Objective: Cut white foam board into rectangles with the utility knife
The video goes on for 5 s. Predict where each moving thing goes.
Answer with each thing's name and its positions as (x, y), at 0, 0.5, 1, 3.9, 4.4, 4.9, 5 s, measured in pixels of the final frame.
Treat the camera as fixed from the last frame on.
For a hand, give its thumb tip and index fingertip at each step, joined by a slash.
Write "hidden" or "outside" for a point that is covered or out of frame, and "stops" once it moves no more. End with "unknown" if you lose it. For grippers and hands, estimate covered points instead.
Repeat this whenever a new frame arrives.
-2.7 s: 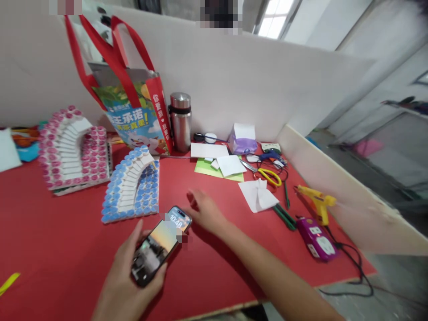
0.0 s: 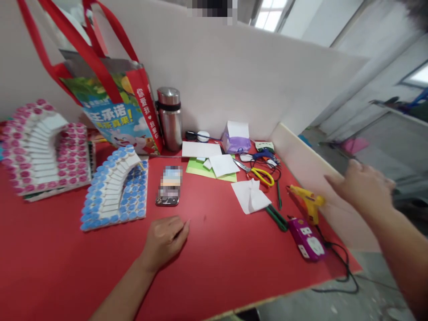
large white foam board: (333, 192) (367, 196) hidden hidden hidden hidden (340, 272)
crumpled beige tape scraps: hidden outside hidden hidden hidden hidden (312, 267)
left hand: (187, 222)/(178, 239) (188, 223)/(178, 239) (194, 233)/(182, 246) (236, 249)/(231, 244) (228, 239)/(225, 227) (254, 282)/(268, 259) outside/(306, 301)
right hand: (325, 172)/(345, 165) (378, 184)/(402, 199) unknown

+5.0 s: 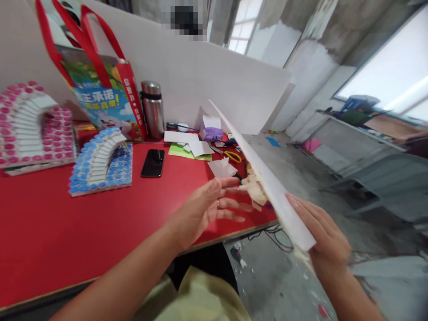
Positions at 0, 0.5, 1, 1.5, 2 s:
large white foam board: (267, 183) (262, 182) (252, 172) (265, 190) (291, 197)
crumpled beige tape scraps: (255, 189) (231, 199) (190, 172) (206, 185) (206, 189)
left hand: (220, 175)/(238, 181) (245, 206)/(235, 200) (197, 178)/(190, 176) (227, 188)/(222, 188) (222, 178)/(211, 187)
right hand: (294, 223)/(288, 200) (267, 238)/(251, 208) (263, 219)/(250, 190) (233, 221)/(225, 199) (233, 211)/(225, 192)

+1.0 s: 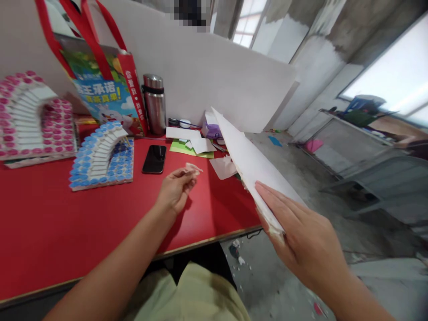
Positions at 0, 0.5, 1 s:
large white foam board: (257, 171) (270, 190) (297, 198)
crumpled beige tape scraps: (193, 169) (209, 183) (209, 188)
left hand: (199, 176)/(193, 174) (232, 187)/(226, 187) (226, 176)/(214, 186)
right hand: (268, 220)/(256, 189) (236, 220)/(228, 198) (236, 210)/(228, 191)

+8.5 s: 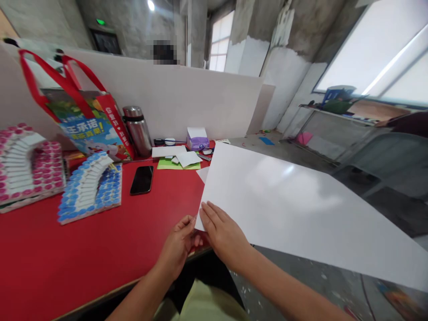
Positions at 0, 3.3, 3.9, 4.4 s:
large white foam board: (291, 205) (335, 84) (254, 137) (244, 188)
left hand: (200, 217)/(195, 225) (203, 183)/(210, 180) (161, 158)/(185, 166) (160, 172)/(165, 179)
right hand: (207, 228)/(200, 211) outside/(413, 21) (264, 105)/(273, 99) (186, 256)/(173, 241)

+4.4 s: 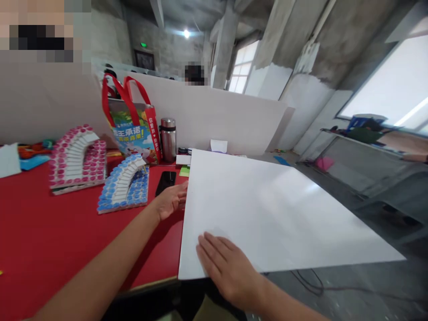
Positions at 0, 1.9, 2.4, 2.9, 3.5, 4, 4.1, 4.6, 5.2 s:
large white foam board: (271, 210) (276, 185) (285, 177) (284, 171) (264, 178) (250, 183) (250, 184) (249, 182) (246, 181)
green utility knife: (249, 202) (249, 202) hidden hidden (255, 193) (238, 148) (233, 147) (228, 147) (226, 147)
left hand: (189, 180)/(191, 187) (251, 135)/(250, 132) (247, 127)/(246, 121) (228, 143)/(227, 139) (212, 163)/(207, 161) (210, 167)/(207, 167) stops

